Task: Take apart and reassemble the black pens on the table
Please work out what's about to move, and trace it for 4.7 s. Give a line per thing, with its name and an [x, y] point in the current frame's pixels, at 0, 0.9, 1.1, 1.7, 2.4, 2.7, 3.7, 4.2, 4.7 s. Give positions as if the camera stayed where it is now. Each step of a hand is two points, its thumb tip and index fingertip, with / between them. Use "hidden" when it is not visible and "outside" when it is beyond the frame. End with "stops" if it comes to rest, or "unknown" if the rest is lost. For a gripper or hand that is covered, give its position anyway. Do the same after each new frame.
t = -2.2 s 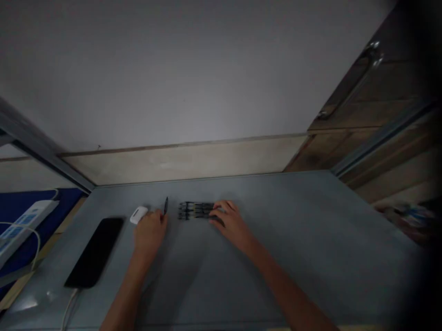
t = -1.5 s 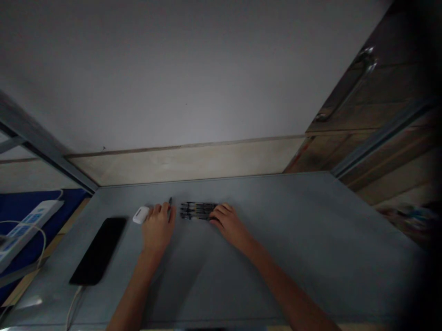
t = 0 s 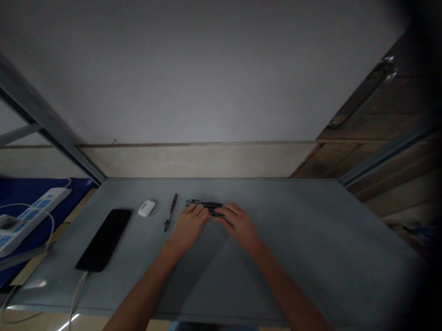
black pen: [213, 214] [212, 214] [213, 213] [213, 214] [212, 215] [212, 210] [206, 211] [203, 210] [201, 207]
thin pen refill: hidden hidden hidden hidden hidden hidden [225, 207] [225, 203] [215, 198]
left hand: [209, 216]/[207, 216] [209, 215]/[207, 215] [209, 215]/[208, 215] [209, 215]/[208, 216] [208, 214]/[208, 217] [207, 212]/[207, 212] [207, 211]/[203, 216] [205, 209]/[201, 216] [201, 204]/[198, 217]
right hand: [218, 217]/[214, 212] [220, 212]/[214, 210] [221, 213]/[215, 210] [219, 215]/[216, 210] [217, 218]/[216, 217] [225, 208]/[221, 205] [233, 203]/[229, 195] [243, 197]/[239, 192] [232, 204]/[230, 203]

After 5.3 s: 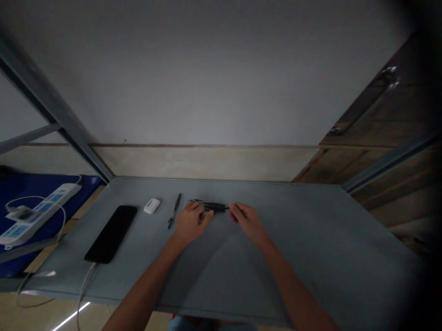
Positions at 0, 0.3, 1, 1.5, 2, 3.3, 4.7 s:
left hand: [212, 212]/[205, 219] [206, 206]/[205, 222] [208, 204]/[206, 219] [207, 205]/[204, 216] [207, 205]/[204, 215] [205, 206]/[203, 215] [201, 202]/[201, 214]
right hand: [230, 204]/[231, 217] [240, 199]/[242, 213] [232, 202]/[232, 215] [232, 203]/[234, 217] [230, 203]/[233, 216] [228, 205]/[227, 215] [225, 207]/[223, 209]

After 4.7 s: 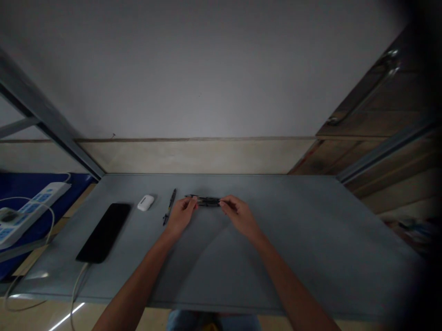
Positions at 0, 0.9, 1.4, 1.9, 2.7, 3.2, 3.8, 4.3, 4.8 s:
black pen: [197, 204] [198, 204] [198, 204] [198, 204] [199, 204] [199, 204] [198, 205] [202, 206] [206, 207]
thin pen refill: [209, 204] [211, 204] [211, 204] [211, 204] [211, 204] [212, 204] [211, 204] [217, 202] [219, 203]
left hand: [196, 197]/[197, 209] [199, 200]/[200, 207] [198, 199]/[199, 208] [198, 200]/[199, 210] [199, 198]/[201, 207] [200, 199]/[202, 207] [199, 199]/[201, 208] [205, 205]/[204, 208] [209, 209]/[209, 210]
right hand: [221, 202]/[219, 204] [224, 199]/[224, 213] [224, 199]/[222, 212] [224, 199]/[221, 211] [222, 202]/[221, 205] [224, 200]/[223, 210] [224, 200]/[225, 210] [229, 195]/[227, 206] [229, 195]/[230, 207]

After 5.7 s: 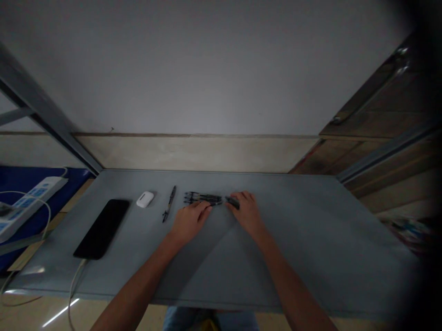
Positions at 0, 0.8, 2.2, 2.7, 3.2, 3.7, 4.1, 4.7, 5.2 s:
black pen: [208, 206] [208, 205] [214, 209] [214, 210] [214, 212] [215, 213] [215, 212] [216, 212] [196, 199]
left hand: [210, 209]/[211, 206] [209, 208]/[210, 205] [213, 212]/[212, 210] [214, 214]/[213, 209] [216, 215]/[214, 208] [216, 217]/[216, 210] [215, 214]/[212, 217] [216, 215]/[212, 216] [194, 194]/[196, 192]
right hand: [229, 201]/[229, 196] [231, 194]/[228, 197] [217, 205]/[220, 213] [217, 204]/[222, 215] [218, 204]/[225, 218] [217, 205]/[224, 219] [218, 206]/[225, 217] [218, 203]/[227, 218] [213, 205]/[206, 202]

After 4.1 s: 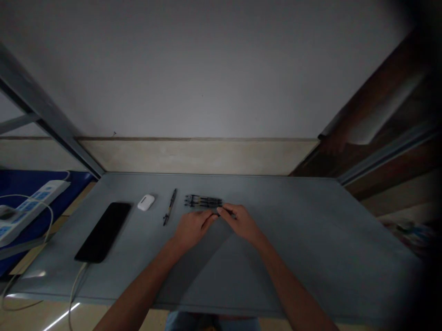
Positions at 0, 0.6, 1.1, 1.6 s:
black pen: [215, 215] [216, 215] [197, 202] [228, 204]
left hand: [216, 217]/[213, 220] [217, 218]/[212, 219] [195, 197]/[197, 195] [215, 215]/[216, 211]
right hand: [219, 209]/[225, 220] [218, 206]/[228, 221] [213, 209]/[207, 205] [237, 193]/[231, 196]

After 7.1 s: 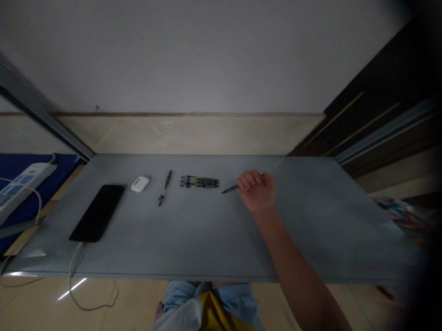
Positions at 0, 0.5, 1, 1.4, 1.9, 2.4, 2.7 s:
black pen: [244, 184] [245, 183] [245, 185] [245, 185] [245, 183] [239, 186] [231, 188]
right hand: [264, 170]/[261, 183] [267, 170]/[263, 183] [268, 169]/[262, 182] [267, 169]/[263, 182] [266, 167]/[262, 181] [260, 167]/[257, 183] [256, 167]/[247, 179]

